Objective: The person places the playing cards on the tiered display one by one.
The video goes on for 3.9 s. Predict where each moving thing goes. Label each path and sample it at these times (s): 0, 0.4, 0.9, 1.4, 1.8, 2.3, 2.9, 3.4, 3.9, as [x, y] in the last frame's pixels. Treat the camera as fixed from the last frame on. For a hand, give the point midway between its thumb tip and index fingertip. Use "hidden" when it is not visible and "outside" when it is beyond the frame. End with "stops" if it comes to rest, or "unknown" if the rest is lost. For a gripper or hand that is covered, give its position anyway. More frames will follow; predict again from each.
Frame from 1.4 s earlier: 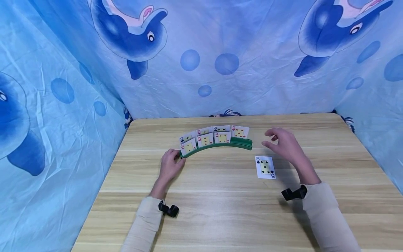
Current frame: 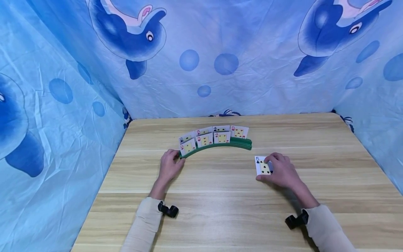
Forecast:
five of spades playing card: [264, 166] [264, 166] [264, 166] [266, 166] [268, 171] [259, 157] [244, 138] [242, 138] [241, 139]
right hand: [259, 171] [259, 171] [259, 168] [263, 168] [269, 168] [262, 155] [248, 135] [246, 135] [244, 135]

